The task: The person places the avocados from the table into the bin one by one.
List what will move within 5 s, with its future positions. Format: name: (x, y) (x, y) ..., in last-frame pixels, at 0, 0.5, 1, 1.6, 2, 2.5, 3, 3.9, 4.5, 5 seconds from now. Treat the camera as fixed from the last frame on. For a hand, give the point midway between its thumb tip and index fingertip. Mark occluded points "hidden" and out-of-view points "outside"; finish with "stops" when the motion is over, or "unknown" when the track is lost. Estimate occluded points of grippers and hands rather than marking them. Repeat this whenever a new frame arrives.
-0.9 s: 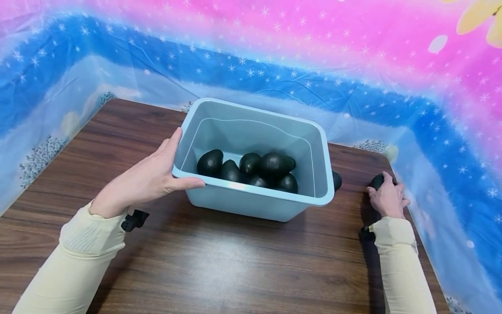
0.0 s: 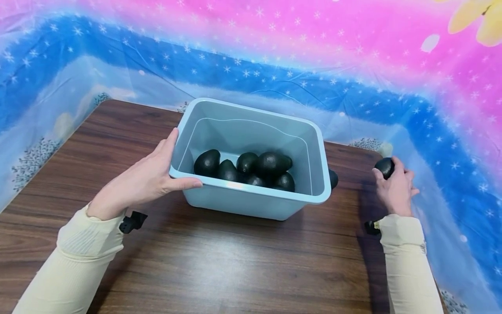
dark green avocado: (384, 168) (384, 148) (372, 130) (340, 127) (323, 134) (313, 141) (309, 145) (293, 178) stops
right hand: (373, 160) (373, 143) (359, 129) (326, 131) (309, 138) (298, 147) (293, 151) (321, 143) (337, 143) (322, 159)

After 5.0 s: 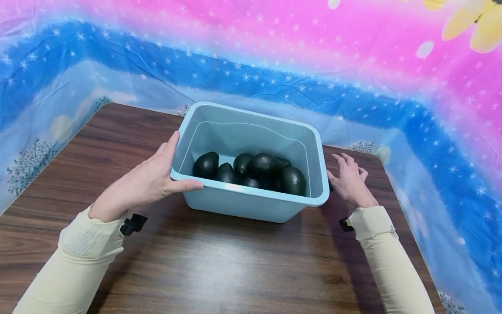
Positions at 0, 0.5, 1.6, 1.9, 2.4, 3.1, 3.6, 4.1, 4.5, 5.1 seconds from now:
dark green avocado: (330, 183) (330, 183) (331, 179) (332, 179) (335, 175) (352, 155) (356, 144) (349, 133) (334, 129) (303, 130)
right hand: (321, 162) (313, 173) (317, 179) (316, 179) (323, 171) (340, 152) (344, 141) (338, 130) (324, 127) (298, 124)

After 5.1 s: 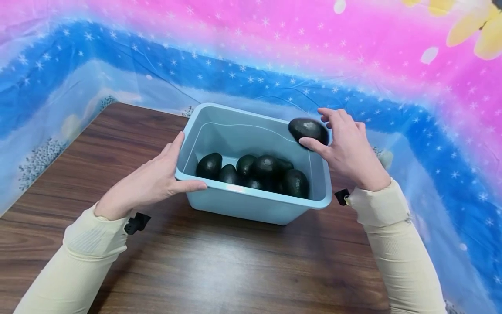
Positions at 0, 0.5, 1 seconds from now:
dark green avocado: (308, 133) (289, 159) (289, 159)
right hand: (303, 127) (319, 127) (325, 133)

